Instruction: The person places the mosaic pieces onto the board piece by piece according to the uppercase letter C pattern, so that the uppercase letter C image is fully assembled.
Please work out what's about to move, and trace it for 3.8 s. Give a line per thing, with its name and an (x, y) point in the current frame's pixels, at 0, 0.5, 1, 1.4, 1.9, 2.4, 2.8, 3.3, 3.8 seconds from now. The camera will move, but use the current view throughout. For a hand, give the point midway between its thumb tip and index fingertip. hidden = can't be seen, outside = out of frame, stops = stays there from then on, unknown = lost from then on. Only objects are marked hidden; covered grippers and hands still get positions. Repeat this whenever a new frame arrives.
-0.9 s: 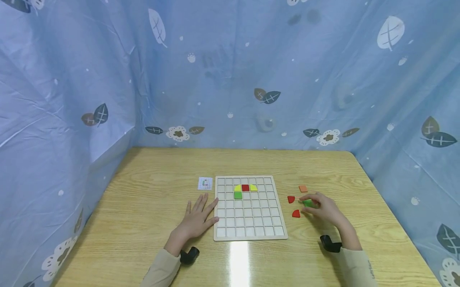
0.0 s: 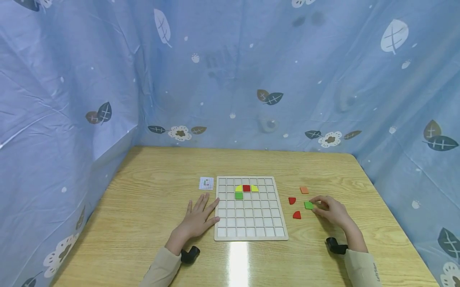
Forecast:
green square tile: (309, 205) (304, 204) (294, 200) (284, 199) (273, 200) (264, 201) (256, 203) (247, 203) (241, 204)
right hand: (314, 207) (309, 204) (298, 203) (288, 201) (278, 202) (268, 203) (260, 204) (251, 205) (245, 206)

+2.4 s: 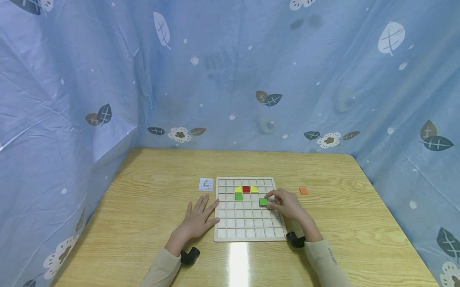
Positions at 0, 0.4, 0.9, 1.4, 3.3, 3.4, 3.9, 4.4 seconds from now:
green square tile: (264, 202) (256, 203) (247, 204) (241, 205) stops
right hand: (268, 203) (260, 205) (251, 205) (244, 206) (262, 205) (263, 205) (279, 204) (289, 204)

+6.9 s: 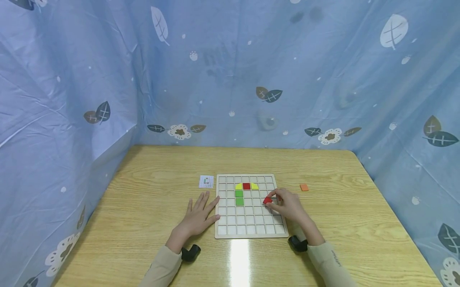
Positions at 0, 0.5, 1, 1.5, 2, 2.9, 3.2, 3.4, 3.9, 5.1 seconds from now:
red quarter-circle tile: (267, 200) (255, 203) (246, 207) (244, 208) (244, 209) (241, 210) stops
right hand: (269, 203) (257, 205) (247, 210) (245, 212) (246, 212) (246, 213) (245, 213) (245, 213) (251, 211) (286, 193)

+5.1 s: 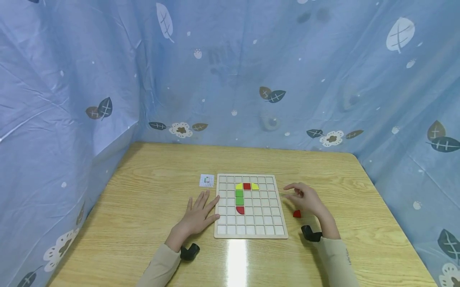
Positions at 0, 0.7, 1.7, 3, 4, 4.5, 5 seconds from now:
orange square tile: (305, 189) (305, 189) (305, 190) (283, 192) (265, 202) (256, 208) (251, 210)
right hand: (287, 194) (304, 189) (309, 190) (287, 195) (269, 204) (260, 211) (254, 213)

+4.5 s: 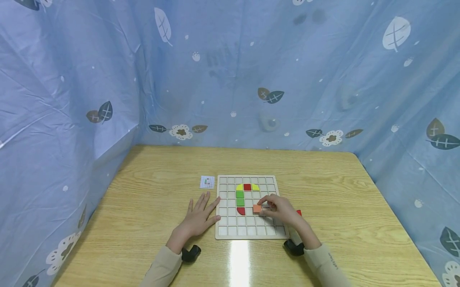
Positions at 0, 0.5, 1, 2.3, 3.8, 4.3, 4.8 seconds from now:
right hand: (260, 211) (255, 213) (253, 214) (272, 213) (301, 217) stops

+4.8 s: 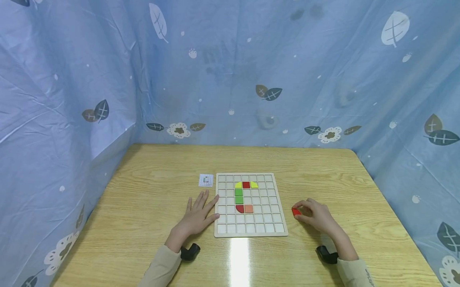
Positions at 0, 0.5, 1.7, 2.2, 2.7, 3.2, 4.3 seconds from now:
red quarter-circle tile: (296, 211) (290, 209) (267, 207) (265, 207) (266, 208) (264, 207) hidden
right hand: (296, 215) (291, 212) (268, 209) stops

